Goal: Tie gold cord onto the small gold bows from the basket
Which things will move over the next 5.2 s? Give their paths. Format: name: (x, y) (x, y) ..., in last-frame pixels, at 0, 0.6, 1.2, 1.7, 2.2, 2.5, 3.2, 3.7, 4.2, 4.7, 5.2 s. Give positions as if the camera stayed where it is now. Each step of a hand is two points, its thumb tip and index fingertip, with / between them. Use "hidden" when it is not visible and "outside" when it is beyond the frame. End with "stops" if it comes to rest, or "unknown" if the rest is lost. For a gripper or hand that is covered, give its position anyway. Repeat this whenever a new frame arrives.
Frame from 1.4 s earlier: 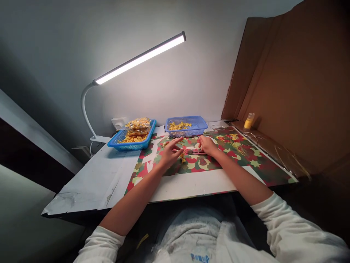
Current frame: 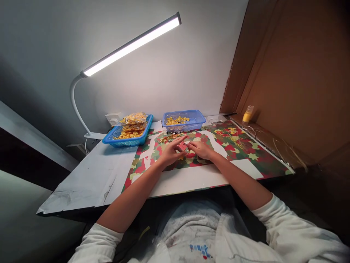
small thread snips: (189, 145) (189, 146) (190, 146) (196, 143) hidden hidden hidden (204, 144) stops
length of gold cord: hidden hidden hidden hidden hidden hidden hidden hidden hidden (257, 132) (213, 124)
right hand: (186, 144)/(190, 151) (185, 144)/(189, 151) (185, 144)/(190, 151) (195, 143)/(196, 141) (187, 143)/(188, 146) (195, 140)/(194, 137) (191, 137)/(190, 139) (251, 125)/(249, 125) (262, 133)/(258, 129) (261, 134)/(259, 130) (219, 124)/(218, 124)

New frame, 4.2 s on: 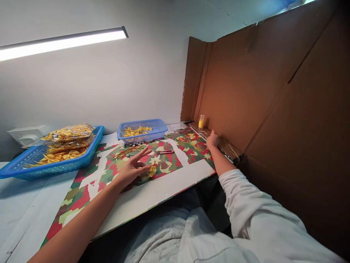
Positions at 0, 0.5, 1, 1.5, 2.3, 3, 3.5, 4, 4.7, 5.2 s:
small gold bow: (152, 171) (152, 172) (151, 170) (144, 167) stops
length of gold cord: hidden (209, 136) (173, 133) (143, 159) stops
left hand: (151, 166)/(147, 146) (151, 167)/(147, 145) (149, 165)/(145, 143) (144, 163)/(142, 142) (142, 162)/(142, 150) (144, 160)/(143, 164) (143, 158)/(144, 158) (144, 159)/(143, 161) (145, 162)/(143, 165) (142, 160)/(142, 164)
right hand: (212, 137)/(210, 134) (212, 137)/(211, 134) (178, 132)/(178, 133) (142, 159)/(143, 160) (143, 159)/(143, 162) (144, 157)/(144, 160) (143, 157)/(144, 161) (143, 158)/(143, 159) (145, 159)/(146, 163) (143, 161)/(144, 162)

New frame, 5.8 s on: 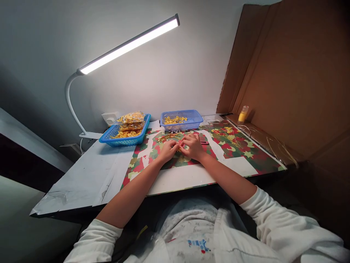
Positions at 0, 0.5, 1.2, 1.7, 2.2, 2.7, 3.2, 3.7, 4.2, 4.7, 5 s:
right hand: (181, 146)/(182, 148) (181, 147)/(183, 149) (180, 147)/(184, 142) stops

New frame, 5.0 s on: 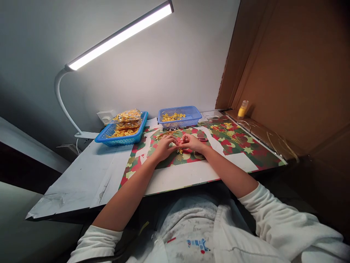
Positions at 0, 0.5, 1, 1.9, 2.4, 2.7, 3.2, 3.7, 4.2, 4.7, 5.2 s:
left hand: (180, 145)/(178, 147) (179, 144)/(177, 146) (179, 144)/(177, 145) (180, 141)/(178, 142) (179, 141)/(178, 142) (179, 141)/(177, 142) stops
right hand: (178, 148)/(183, 141) (180, 147)/(180, 147) (179, 145)/(178, 147) (181, 146)/(180, 149) (180, 142)/(180, 146) (180, 145)/(179, 147) (179, 146)/(180, 149) stops

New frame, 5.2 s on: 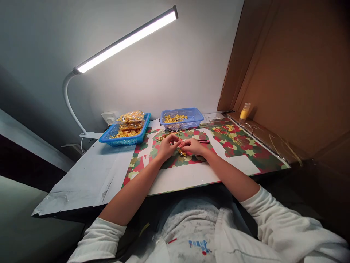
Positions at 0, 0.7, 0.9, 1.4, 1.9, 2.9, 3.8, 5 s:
small thread snips: (203, 142) (203, 142) (203, 142) (203, 142) (194, 138) (186, 145) (184, 148) (180, 147)
left hand: (180, 141)/(178, 141) (178, 140)/(174, 140) (177, 139)/(169, 140) stops
right hand: (183, 149)/(184, 151) (183, 150)/(185, 151) (183, 149)/(186, 151) (183, 150)/(186, 153) (187, 142)/(189, 139) (186, 144)/(191, 151) (185, 147)/(189, 153) (182, 149)/(180, 150)

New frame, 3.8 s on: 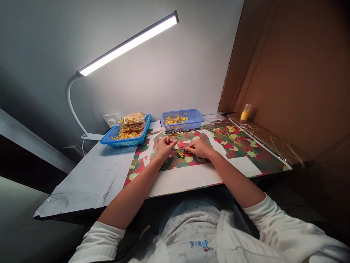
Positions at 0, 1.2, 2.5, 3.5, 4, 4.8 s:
small thread snips: (185, 150) (180, 149) (180, 148) (186, 146) (195, 142) (204, 144)
length of gold cord: (177, 145) (175, 143) (175, 142) (169, 137) (163, 136) hidden
left hand: (178, 141)/(167, 143) (178, 139)/(168, 142) (178, 139)/(168, 142) (171, 136)/(162, 140) (165, 135)/(159, 138) (169, 138)/(168, 140)
right hand: (186, 148)/(190, 154) (183, 150)/(181, 151) (181, 149)/(180, 150) (187, 142)/(186, 145) (193, 140)/(193, 142) (176, 157)/(176, 153)

